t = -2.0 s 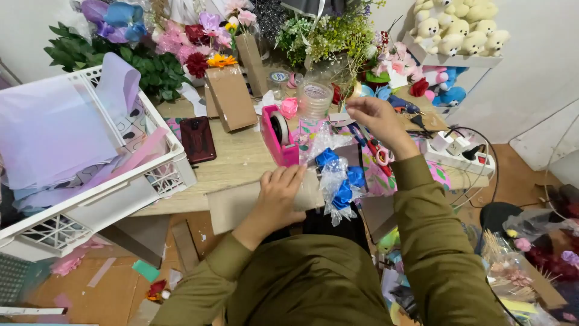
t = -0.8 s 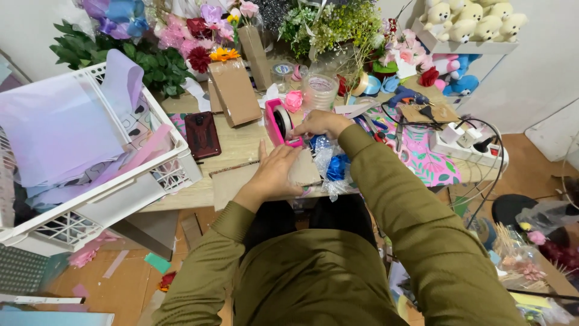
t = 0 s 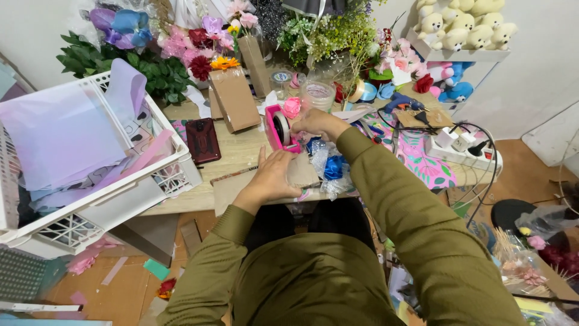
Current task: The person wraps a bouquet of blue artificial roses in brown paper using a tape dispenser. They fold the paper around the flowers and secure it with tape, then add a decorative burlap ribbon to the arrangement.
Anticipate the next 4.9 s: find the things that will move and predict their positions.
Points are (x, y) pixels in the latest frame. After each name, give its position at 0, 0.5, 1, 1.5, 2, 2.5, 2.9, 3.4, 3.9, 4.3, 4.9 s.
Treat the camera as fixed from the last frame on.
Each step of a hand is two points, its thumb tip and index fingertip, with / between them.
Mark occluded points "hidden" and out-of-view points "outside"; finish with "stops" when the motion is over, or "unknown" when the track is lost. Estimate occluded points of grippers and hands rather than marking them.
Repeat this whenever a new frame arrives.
blue rose bouquet in cardboard holder: (303, 171) (302, 168) (301, 166) (302, 165) (301, 164) (303, 166) (305, 169) (307, 171) (304, 180) (301, 185) (296, 193)
strip of clear tape: (302, 114) (307, 138) (314, 178) (317, 184) (314, 186) (309, 181) hidden hidden hidden hidden hidden
left hand: (300, 194)/(297, 157) (304, 189)/(296, 154) (302, 186)/(294, 153) (303, 185)/(291, 158) (303, 183)/(289, 160) (302, 186)/(289, 163) (310, 192)/(294, 164) (313, 195)/(297, 166) (305, 203)/(298, 167) (291, 207)/(304, 169) (287, 216)/(302, 178)
right hand: (289, 134)/(298, 133) (312, 141)/(314, 142) (325, 185)/(323, 182) (325, 196)/(327, 195) (321, 192)/(322, 193) (314, 180)/(319, 193) (314, 184)/(312, 186) (309, 172)/(306, 177) (318, 211)/(314, 197) (353, 135)/(354, 133) (302, 160)/(307, 156)

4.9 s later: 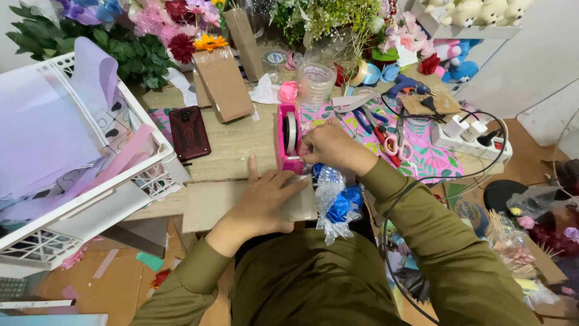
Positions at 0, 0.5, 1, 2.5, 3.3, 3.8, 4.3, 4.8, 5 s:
blue rose bouquet in cardboard holder: (297, 202) (297, 221) (290, 222) (268, 243) (272, 242) (269, 238) (272, 243) (266, 230) (266, 224)
strip of clear tape: (299, 163) (296, 174) (295, 177) (305, 210) (307, 207) (301, 215) hidden hidden hidden
left hand: (287, 227)/(303, 185) (291, 249)/(306, 200) (291, 250)/(304, 201) (290, 246)/(306, 233) (308, 248)/(314, 238) (312, 251)/(322, 248) (311, 248)/(323, 246) (312, 241)/(315, 235) (317, 233)/(314, 228)
right hand: (302, 162)/(308, 157) (301, 158)/(305, 158) (289, 161)/(297, 169) (311, 200)/(313, 200) (302, 193)/(305, 196) (309, 218)/(302, 208) (333, 209)/(323, 197) (310, 213)/(305, 204) (316, 214)/(310, 198)

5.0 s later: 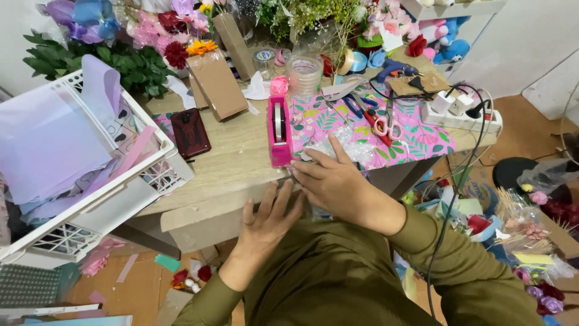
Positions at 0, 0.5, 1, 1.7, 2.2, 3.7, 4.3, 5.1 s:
blue rose bouquet in cardboard holder: (256, 197) (257, 195) (275, 162) (300, 156) (304, 159) (294, 169) (286, 177) (341, 80)
left hand: (302, 202)/(300, 197) (291, 197)/(300, 194) (286, 192)/(240, 154) (290, 168)/(277, 159) (288, 175)/(287, 163) (305, 191)/(293, 163) (271, 186)/(290, 161) (331, 144)/(287, 108)
right hand: (302, 186)/(295, 173) (299, 182)/(298, 172) (339, 182)/(354, 169) (293, 163)/(299, 154) (292, 180)/(299, 157) (314, 170)/(305, 170) (319, 183)/(292, 175) (343, 132)/(360, 97)

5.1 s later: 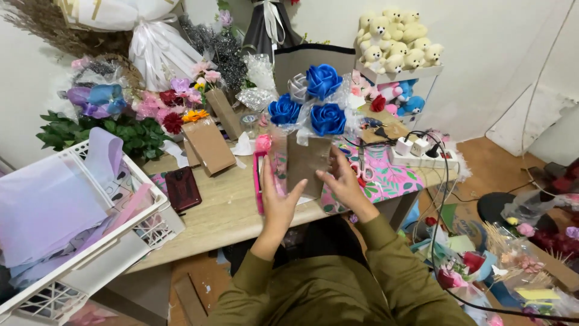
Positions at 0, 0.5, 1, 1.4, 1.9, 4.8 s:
blue rose bouquet in cardboard holder: (309, 131) (309, 131) (308, 126) (315, 116) (284, 123) (268, 127)
pink tape dispenser: (261, 179) (261, 179) (264, 175) (264, 174) (247, 167) (204, 135)
left hand: (307, 184)/(267, 156) (300, 190)/(284, 166) (291, 203)/(277, 186) (282, 199)/(246, 175) (265, 185)/(233, 173) outside
right hand: (318, 174)/(328, 143) (315, 174)/(323, 142) (314, 165)/(314, 146) (319, 159)/(321, 139) (298, 151)/(294, 143) (305, 147)/(303, 151)

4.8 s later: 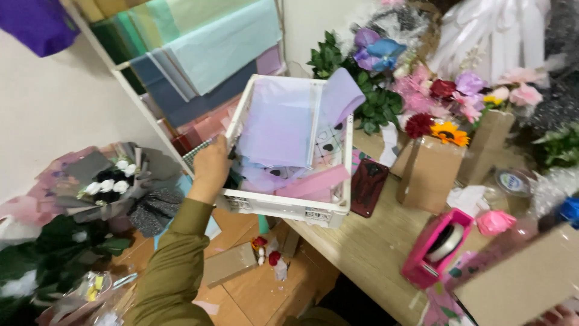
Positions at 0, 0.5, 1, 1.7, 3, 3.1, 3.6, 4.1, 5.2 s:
translucent lilac wrapping sheet: (279, 122) (280, 125) (280, 131) (378, 196) (299, 110) (301, 125) (323, 124) (335, 125) (288, 144)
black printed wrapping sheet: (232, 174) (228, 142) (237, 142) (372, 178) (250, 152) (248, 153) (257, 143) (249, 143) (249, 143)
left hand: (227, 162)/(221, 146) (210, 128)/(210, 129) (237, 105)/(232, 109) (332, 177)/(332, 179) (244, 140)/(234, 124) (257, 144)/(247, 148) (278, 176)/(268, 158) (320, 181)/(319, 146) (329, 182)/(327, 155)
right hand: (564, 298)/(554, 299) (566, 309)/(552, 304) (540, 305)/(550, 307) (420, 221)/(441, 198) (349, 126)/(322, 126) (346, 130)/(321, 123) (370, 120)/(361, 99) (383, 154)/(377, 140) (384, 278)/(376, 269)

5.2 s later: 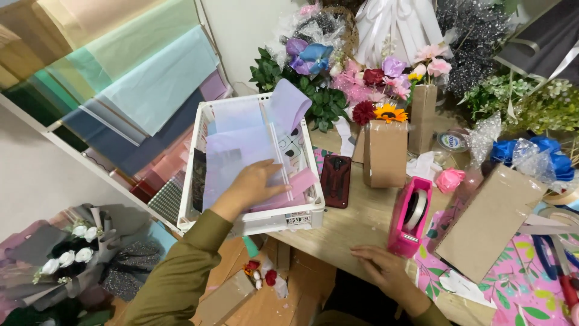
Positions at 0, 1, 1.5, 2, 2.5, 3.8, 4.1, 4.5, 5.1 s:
translucent lilac wrapping sheet: (242, 163) (221, 157) (211, 146) (212, 163) (211, 164) (279, 173) stops
stack of pastel wrapping sheets: (288, 140) (276, 123) (251, 113) (267, 119) (271, 123) (304, 155) stops
printed brown kraft paper sheet: hidden (271, 146) (271, 146) (271, 146) (267, 144) (470, 287) (467, 268) (520, 249) (489, 269)
brown kraft paper sheet: hidden hidden hidden hidden hidden (424, 282) (417, 282) (355, 184) (373, 214)
left hand: (288, 187)/(281, 163) (263, 148)/(255, 147) (228, 146)/(241, 115) (256, 152)/(252, 153) (260, 151)/(258, 145) (429, 284)/(418, 236) (405, 255)/(396, 231) (354, 190)/(332, 161) (425, 246)/(485, 245)
right hand: (361, 259)/(352, 254) (363, 260)/(356, 254) (363, 259)/(355, 254) (360, 256)/(353, 250) (358, 257)/(350, 251) (444, 302)/(444, 299) (470, 301)/(483, 277) (527, 282)/(557, 270) (523, 289)/(558, 257)

